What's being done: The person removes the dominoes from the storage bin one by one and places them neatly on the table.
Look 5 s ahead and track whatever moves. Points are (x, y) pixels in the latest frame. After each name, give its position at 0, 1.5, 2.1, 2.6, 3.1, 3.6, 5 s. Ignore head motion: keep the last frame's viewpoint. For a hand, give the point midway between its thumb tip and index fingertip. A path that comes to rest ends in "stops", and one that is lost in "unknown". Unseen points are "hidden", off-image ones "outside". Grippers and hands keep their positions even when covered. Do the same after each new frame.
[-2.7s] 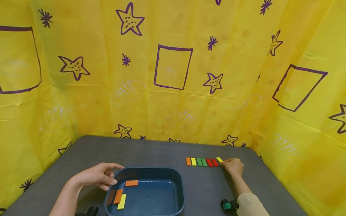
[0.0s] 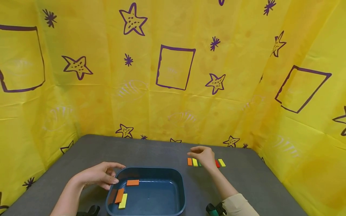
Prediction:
orange domino: (133, 182) (133, 183) (132, 184) (132, 185) (132, 185) (132, 181) (168, 152)
right hand: (188, 153) (132, 179) (131, 189) (132, 189) (132, 189) (132, 186) (168, 156)

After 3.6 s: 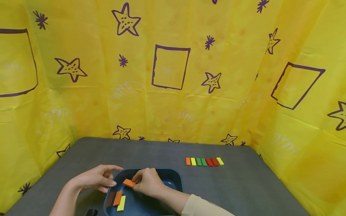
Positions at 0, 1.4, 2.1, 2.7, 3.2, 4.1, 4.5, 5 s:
orange domino: (129, 183) (166, 153) (201, 145) (220, 149) (225, 154) (225, 160) stops
right hand: (129, 188) (166, 156) (200, 147) (221, 152) (226, 158) (228, 165) (228, 165) (229, 158)

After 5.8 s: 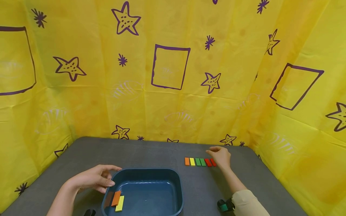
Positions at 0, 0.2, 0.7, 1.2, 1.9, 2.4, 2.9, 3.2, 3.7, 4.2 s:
yellow domino: (119, 203) (119, 203) (119, 203) (119, 203) (119, 203) (119, 203) (120, 203) (120, 203) (122, 196) (127, 189)
right hand: (207, 151) (199, 150) (176, 154) (154, 164) (126, 188) (119, 201) (118, 206) (118, 207) (120, 200) (124, 191)

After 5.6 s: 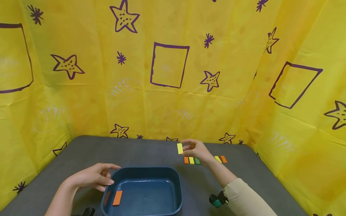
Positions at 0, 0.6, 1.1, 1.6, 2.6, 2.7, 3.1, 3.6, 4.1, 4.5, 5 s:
yellow domino: (180, 149) (204, 149) (218, 150) (229, 154) (229, 158) stops
right hand: (179, 149) (204, 150) (219, 152) (230, 157) (231, 162) (231, 162) (232, 162) (233, 161) (226, 154) (212, 151) (189, 153)

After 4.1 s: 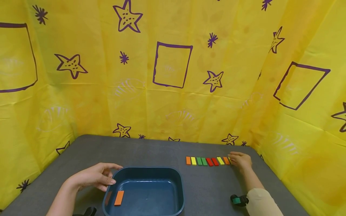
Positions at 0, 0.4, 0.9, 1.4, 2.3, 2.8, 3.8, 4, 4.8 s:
right hand: (229, 156) (214, 152) (192, 154) (169, 160) (126, 189) (114, 201) (113, 207) (113, 207) (115, 205)

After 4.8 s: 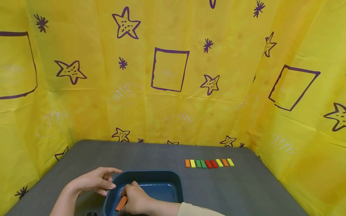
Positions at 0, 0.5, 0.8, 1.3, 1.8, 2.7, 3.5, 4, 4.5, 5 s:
orange domino: (122, 203) (123, 200) (121, 199) (125, 192) (140, 177) (183, 153) (221, 150) (235, 155) (237, 159) (236, 160)
right hand: (115, 209) (115, 206) (115, 203) (121, 194) (137, 178) (182, 153) (221, 150) (235, 154) (239, 159) (238, 160)

